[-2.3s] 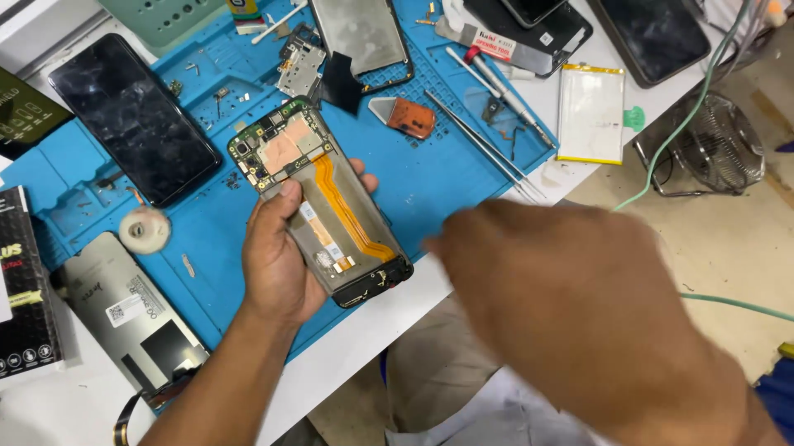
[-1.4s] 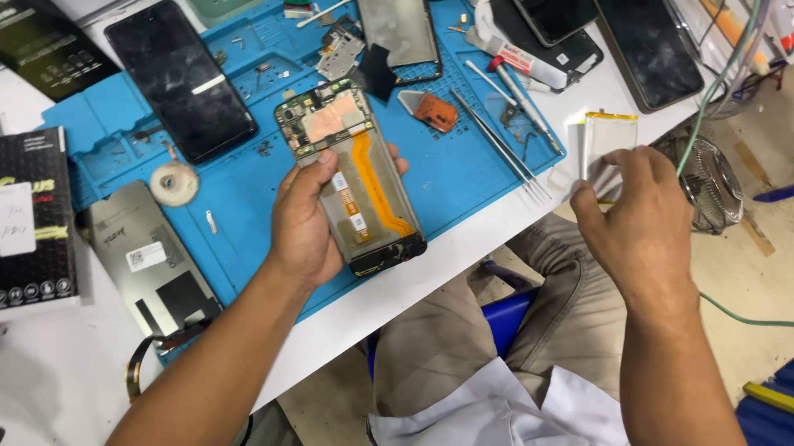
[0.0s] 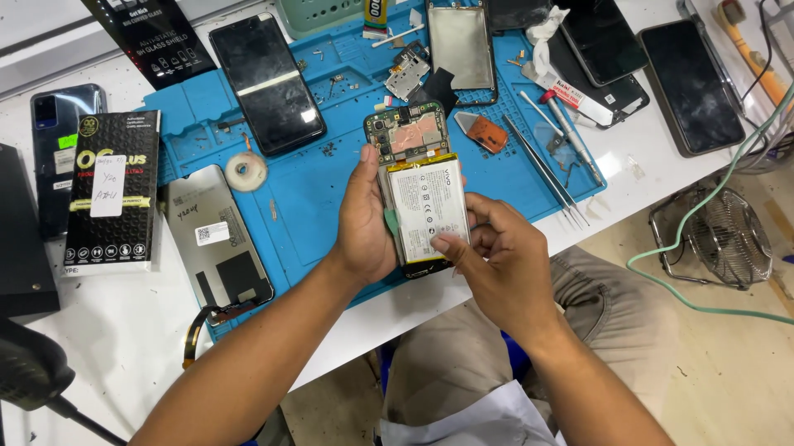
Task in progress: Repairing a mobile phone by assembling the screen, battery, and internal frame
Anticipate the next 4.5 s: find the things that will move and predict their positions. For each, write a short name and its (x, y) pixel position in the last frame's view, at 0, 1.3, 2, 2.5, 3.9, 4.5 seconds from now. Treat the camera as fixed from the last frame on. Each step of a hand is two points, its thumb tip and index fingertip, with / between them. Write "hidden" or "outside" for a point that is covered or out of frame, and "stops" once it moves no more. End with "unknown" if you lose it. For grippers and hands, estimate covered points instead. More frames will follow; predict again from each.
opened smartphone with new screen: (416, 190) (417, 192) (429, 202) (439, 210) (457, 219) (460, 216)
silver phone battery with green pull tab: (428, 211) (429, 210) (438, 220) (446, 228) (462, 235) (464, 231)
left hand: (367, 148)/(441, 145) (379, 156)/(440, 145) (421, 181)/(460, 166) (444, 190)/(473, 179) (448, 230)/(471, 185) (460, 212)/(475, 188)
right hand: (438, 239)/(451, 197) (426, 231)/(471, 182) (435, 240)/(476, 187) (456, 238)/(488, 193) (476, 239)/(480, 208) (478, 237)/(484, 199)

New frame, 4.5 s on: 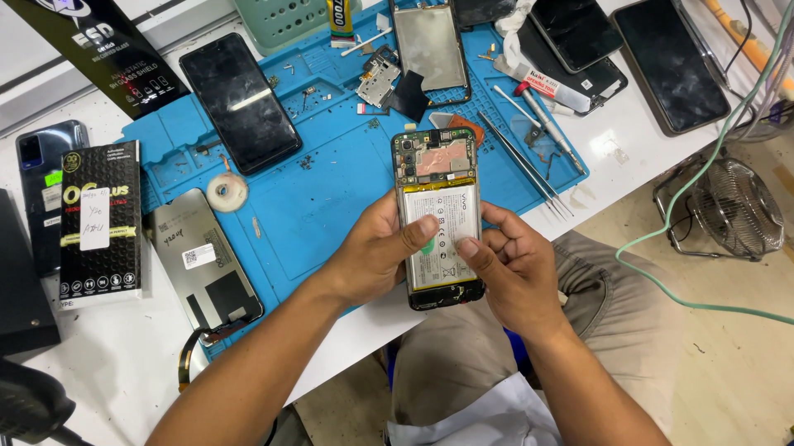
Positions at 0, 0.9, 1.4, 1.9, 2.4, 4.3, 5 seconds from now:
opened smartphone with new screen: (438, 219) (440, 222) (444, 223) (409, 198) (401, 198) (428, 182) (433, 175)
silver phone battery with green pull tab: (442, 235) (443, 237) (445, 238) (412, 215) (405, 215) (429, 199) (434, 193)
left hand: (435, 217)/(451, 190) (410, 243)/(444, 195) (429, 236)/(446, 190) (399, 213)/(405, 182) (394, 211)/(392, 178) (405, 197)/(420, 176) (410, 201)/(430, 179)
right hand: (459, 239)/(464, 199) (470, 234)/(464, 205) (480, 235)/(475, 208) (545, 269)/(538, 253) (689, 316)/(672, 320) unknown

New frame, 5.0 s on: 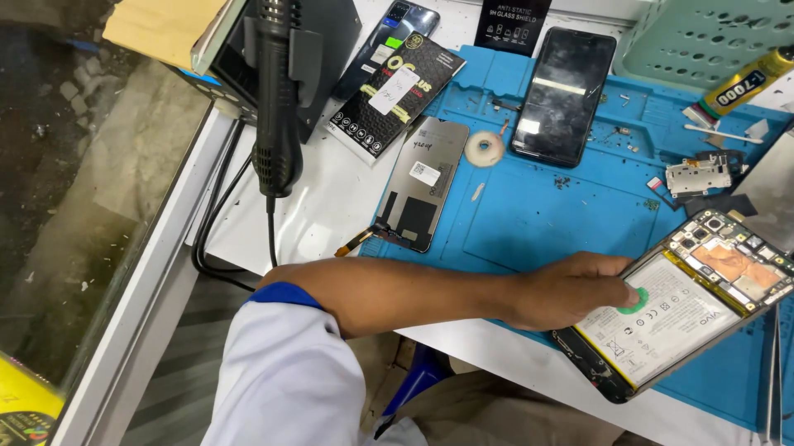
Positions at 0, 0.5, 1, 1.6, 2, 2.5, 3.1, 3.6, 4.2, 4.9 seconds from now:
opened smartphone with new screen: (676, 304) (678, 305) (689, 323) (704, 338) (699, 344) (680, 322) (669, 318) (673, 327) (686, 353) (700, 331)
silver phone battery with green pull tab: (658, 317) (664, 320) (670, 337) (681, 350) (678, 355) (663, 337) (651, 331) (654, 338) (662, 363) (684, 346)
left hand: (629, 301)/(665, 302) (649, 303)/(671, 305) (652, 324)/(684, 310) (679, 347)/(720, 335) (675, 355)/(707, 349) (656, 320)/(689, 316) (647, 311)/(682, 300) (651, 321)/(684, 310) (662, 342)/(685, 359) (685, 320)/(713, 341)

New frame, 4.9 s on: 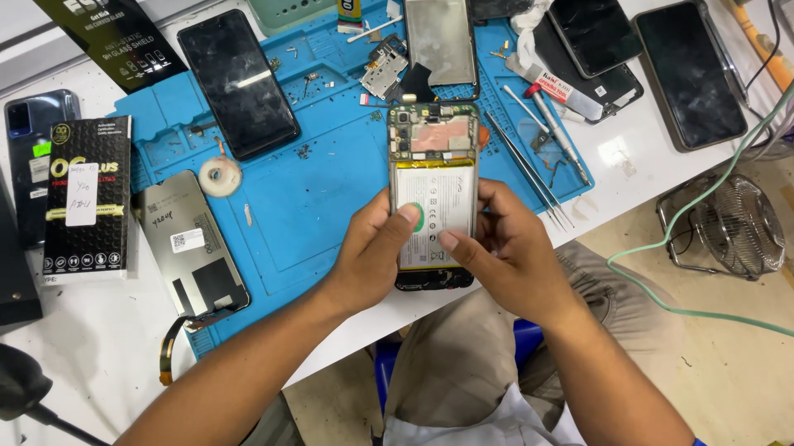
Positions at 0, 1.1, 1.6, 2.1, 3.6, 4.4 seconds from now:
opened smartphone with new screen: (434, 196) (395, 204) (393, 208) (388, 214) (393, 213) (398, 213)
silver phone battery with green pull tab: (435, 214) (405, 225) (404, 231) (403, 237) (406, 235) (410, 236)
left hand: (411, 201)/(444, 196) (405, 189)/(383, 150) (395, 185)/(381, 160) (390, 190)/(380, 170) (395, 189)/(377, 168) (403, 189)/(383, 166)
right hand: (442, 238)/(448, 192) (424, 248)/(421, 198) (424, 254)/(424, 206) (422, 261)/(423, 212) (420, 260)/(420, 207) (428, 262)/(429, 208)

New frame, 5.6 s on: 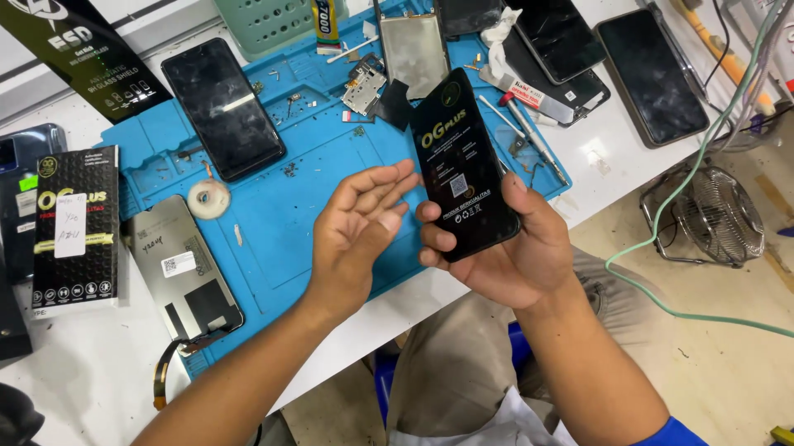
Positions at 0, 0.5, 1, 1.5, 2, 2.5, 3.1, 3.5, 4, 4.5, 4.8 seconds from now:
opened smartphone with new screen: (463, 165) (459, 176) (439, 182) (440, 181) (430, 271) (431, 292) (399, 260) (390, 258) (398, 268) stops
silver phone battery with green pull tab: hidden hidden hidden hidden (449, 275) (453, 299) hidden hidden hidden hidden hidden
left hand: (394, 215)/(396, 174) (448, 259)/(442, 245) (448, 253)/(453, 263) (430, 279)/(434, 254) (402, 275)/(398, 234) (401, 305)/(400, 264) (372, 230)/(358, 200) (374, 219)/(367, 191) (392, 231)/(373, 205) (398, 234)/(376, 208) (399, 235)/(376, 208)
right hand: (509, 177)/(431, 175) (523, 166)/(414, 184) (512, 182)/(408, 188) (481, 237)/(418, 218) (472, 341)/(440, 231) (486, 369)/(434, 256) (446, 330)/(383, 262) (446, 256)/(423, 246) (435, 262)/(431, 269) (431, 268)/(426, 268) (432, 268)/(426, 268)

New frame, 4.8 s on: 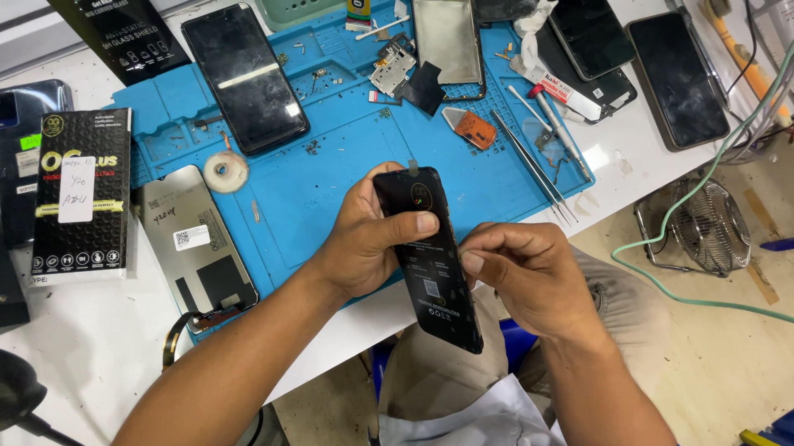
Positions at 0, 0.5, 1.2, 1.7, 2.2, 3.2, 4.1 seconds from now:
opened smartphone with new screen: (428, 259) (428, 258) (429, 249) (427, 250) (426, 248) (418, 246) (418, 239)
left hand: (436, 223)/(412, 194) (435, 224)/(409, 196) (413, 215)/(398, 196) (416, 214)/(400, 196) (411, 213)/(395, 193) (422, 216)/(396, 190) (420, 205)/(395, 186)
right hand: (465, 260)/(458, 259) (462, 261)/(456, 259) (460, 247)/(450, 250) (458, 246)/(451, 247) (455, 245)/(448, 245) (450, 251)/(446, 248) (461, 278)/(445, 257)

